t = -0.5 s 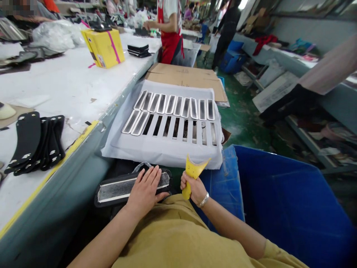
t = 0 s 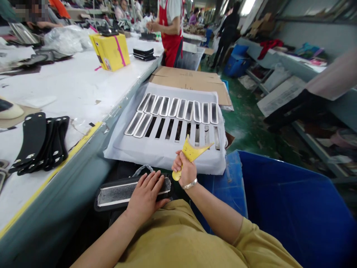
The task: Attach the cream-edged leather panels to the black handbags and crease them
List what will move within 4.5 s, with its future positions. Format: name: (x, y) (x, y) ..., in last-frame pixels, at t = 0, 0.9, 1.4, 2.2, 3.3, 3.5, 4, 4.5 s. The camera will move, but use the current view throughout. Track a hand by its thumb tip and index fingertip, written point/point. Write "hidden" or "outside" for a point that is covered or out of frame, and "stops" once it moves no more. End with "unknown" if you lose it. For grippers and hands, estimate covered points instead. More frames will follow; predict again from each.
yellow plastic scraper: (189, 155) (172, 154) (193, 164) hidden (186, 176) (162, 188) (156, 186) (159, 186)
left hand: (168, 198)/(164, 177) (167, 196)/(162, 176) (174, 194)/(164, 171) (169, 197)/(161, 174) (157, 190)/(158, 174) (156, 207)/(154, 176) (147, 202)/(146, 178) (148, 202)/(147, 178)
right hand: (181, 152)/(179, 155) (163, 153)/(161, 156) (188, 159)/(188, 164) unknown

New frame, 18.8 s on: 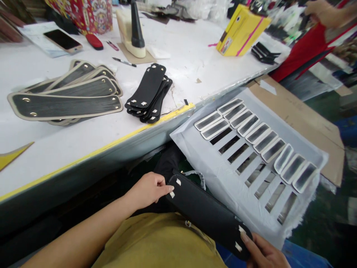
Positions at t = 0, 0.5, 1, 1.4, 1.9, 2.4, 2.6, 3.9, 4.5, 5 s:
black handbag: (202, 192) (198, 191) (204, 189) (211, 192) (216, 194) (212, 191) (215, 192) (233, 203) (237, 215) (236, 213)
black leather panel with studs: (209, 214) (207, 215) (208, 212) (212, 213) (219, 219) (212, 214) (213, 216) (222, 220) (226, 232) (225, 231)
left hand: (175, 186)/(163, 194) (174, 186)/(160, 191) (173, 188)/(185, 189) (187, 213)/(189, 196) (181, 209)/(187, 194) (183, 209)/(188, 195) (189, 214)/(192, 198) (243, 252)/(250, 244) (244, 257)/(251, 246) (237, 253)/(246, 242)

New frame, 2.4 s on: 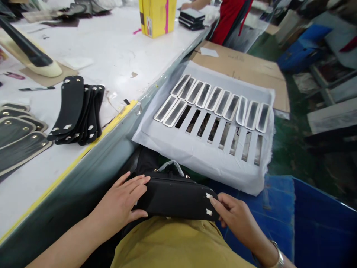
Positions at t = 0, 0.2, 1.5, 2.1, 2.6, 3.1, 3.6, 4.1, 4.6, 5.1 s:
black handbag: (170, 177) (172, 177) (187, 179) (191, 188) (188, 187) (184, 176) (183, 174) (184, 174) (187, 175) (190, 181)
black leather panel with studs: (174, 199) (176, 199) (177, 201) (182, 210) (181, 209) (178, 199) (175, 196) (175, 196) (178, 198) (182, 204)
left hand: (145, 209)/(145, 194) (152, 211)/(151, 194) (208, 216)/(213, 205) (210, 220)/(213, 207) (206, 219)/(209, 206) (202, 215)/(207, 201) (206, 213)/(207, 200) (202, 214)/(207, 200) (215, 215)/(217, 201) (215, 221)/(218, 204)
right hand: (211, 199)/(221, 213) (212, 198)/(222, 213) (221, 205)/(226, 218) (234, 216)/(234, 224) (231, 212)/(228, 217) (221, 204)/(225, 215) (219, 201)/(224, 213) (219, 200)/(225, 213) (218, 200)/(224, 212) (227, 209)/(226, 220)

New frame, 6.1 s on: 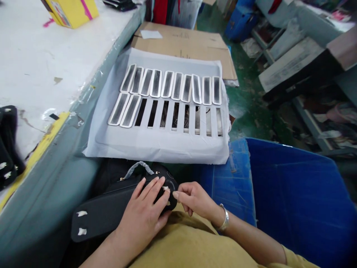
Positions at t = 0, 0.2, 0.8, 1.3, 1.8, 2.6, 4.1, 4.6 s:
black handbag: (131, 179) (131, 178) (130, 178) (127, 178) (125, 187) (124, 190) (117, 186) (108, 191)
black leather panel with studs: (123, 209) (122, 207) (122, 207) (122, 207) (121, 211) (125, 212) (120, 210) (114, 215)
left hand: (166, 206)/(171, 193) (166, 205)/(170, 192) (152, 208)/(150, 193) (146, 214)/(144, 195) (130, 221)/(135, 197) (135, 222)/(134, 193) (126, 223)/(135, 215) (124, 224)/(120, 205)
right hand: (173, 194)/(181, 203) (170, 188)/(181, 198) (167, 185)/(170, 180) (167, 184)/(164, 178) (153, 191)/(149, 187) (151, 201)/(147, 190) (140, 190)/(144, 185) (124, 197)/(122, 195)

